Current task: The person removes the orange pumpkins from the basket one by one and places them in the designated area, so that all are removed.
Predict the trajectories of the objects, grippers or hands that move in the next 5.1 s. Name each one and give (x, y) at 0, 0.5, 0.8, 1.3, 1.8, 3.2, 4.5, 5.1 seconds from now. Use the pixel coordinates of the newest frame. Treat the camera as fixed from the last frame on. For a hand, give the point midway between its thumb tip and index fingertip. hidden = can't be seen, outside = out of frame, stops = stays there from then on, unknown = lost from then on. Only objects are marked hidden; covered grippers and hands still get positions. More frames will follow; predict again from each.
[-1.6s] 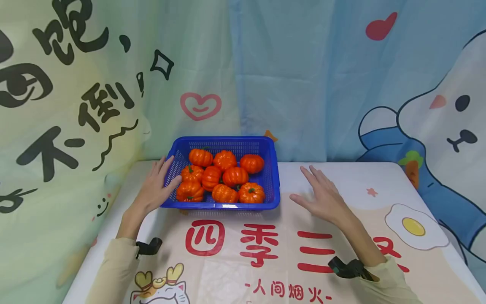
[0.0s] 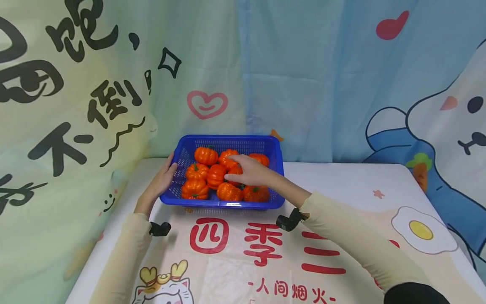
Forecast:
small orange pumpkin: (216, 177) (216, 177) (214, 177) (214, 176) (216, 165) (327, 173) (333, 177) (327, 184)
right hand: (232, 166) (218, 167) (217, 172) (218, 173) (220, 163) (334, 170) (336, 172) (329, 179)

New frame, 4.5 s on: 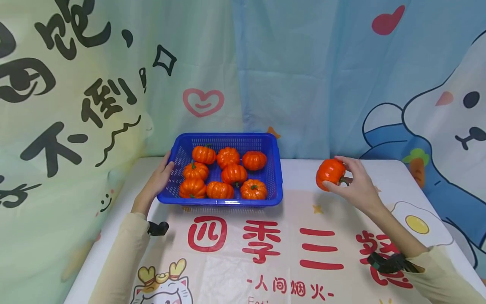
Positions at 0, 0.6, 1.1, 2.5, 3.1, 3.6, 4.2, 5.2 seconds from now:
small orange pumpkin: (330, 174) (324, 181) (296, 166) stops
right hand: (333, 169) (327, 176) (300, 162) (299, 174) (296, 203) (266, 187) (226, 158) (224, 149)

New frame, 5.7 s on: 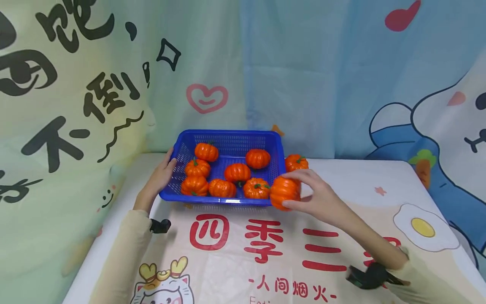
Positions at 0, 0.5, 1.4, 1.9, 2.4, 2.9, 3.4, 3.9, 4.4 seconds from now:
small orange pumpkin: (285, 193) (325, 194) (327, 180) (333, 178) (337, 178) (337, 176) (333, 170) (325, 168) (326, 169)
right hand: (286, 188) (329, 189) (333, 175) (335, 173) (342, 173) (341, 171) (337, 167) (330, 166) (329, 168)

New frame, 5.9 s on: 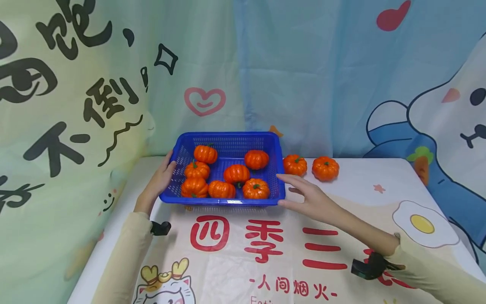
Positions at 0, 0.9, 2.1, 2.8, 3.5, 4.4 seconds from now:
small orange pumpkin: (205, 155) (204, 154) (221, 163) (280, 197) (329, 196) (357, 172)
right hand: (282, 187) (215, 153) (229, 161) (291, 195) (340, 195) (362, 173)

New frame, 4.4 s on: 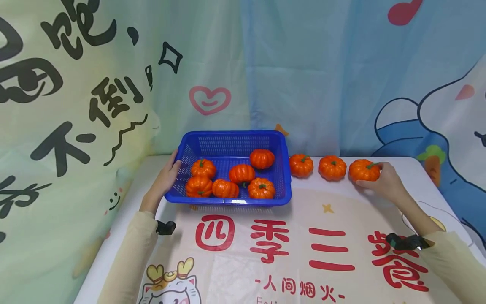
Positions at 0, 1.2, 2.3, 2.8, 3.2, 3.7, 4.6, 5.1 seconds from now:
right hand: (370, 172) (372, 162) (336, 189) (327, 192) (320, 194) (308, 196) (262, 161) (260, 153)

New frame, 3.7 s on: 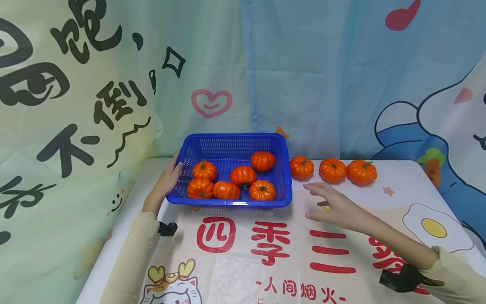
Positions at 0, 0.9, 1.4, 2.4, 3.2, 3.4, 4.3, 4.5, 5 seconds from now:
small orange pumpkin: (263, 161) (263, 161) (261, 161) (261, 161) (288, 192) (312, 195) (326, 189) stops
right hand: (308, 198) (263, 163) (261, 155) (261, 158) (287, 188) (312, 192) (325, 185) stops

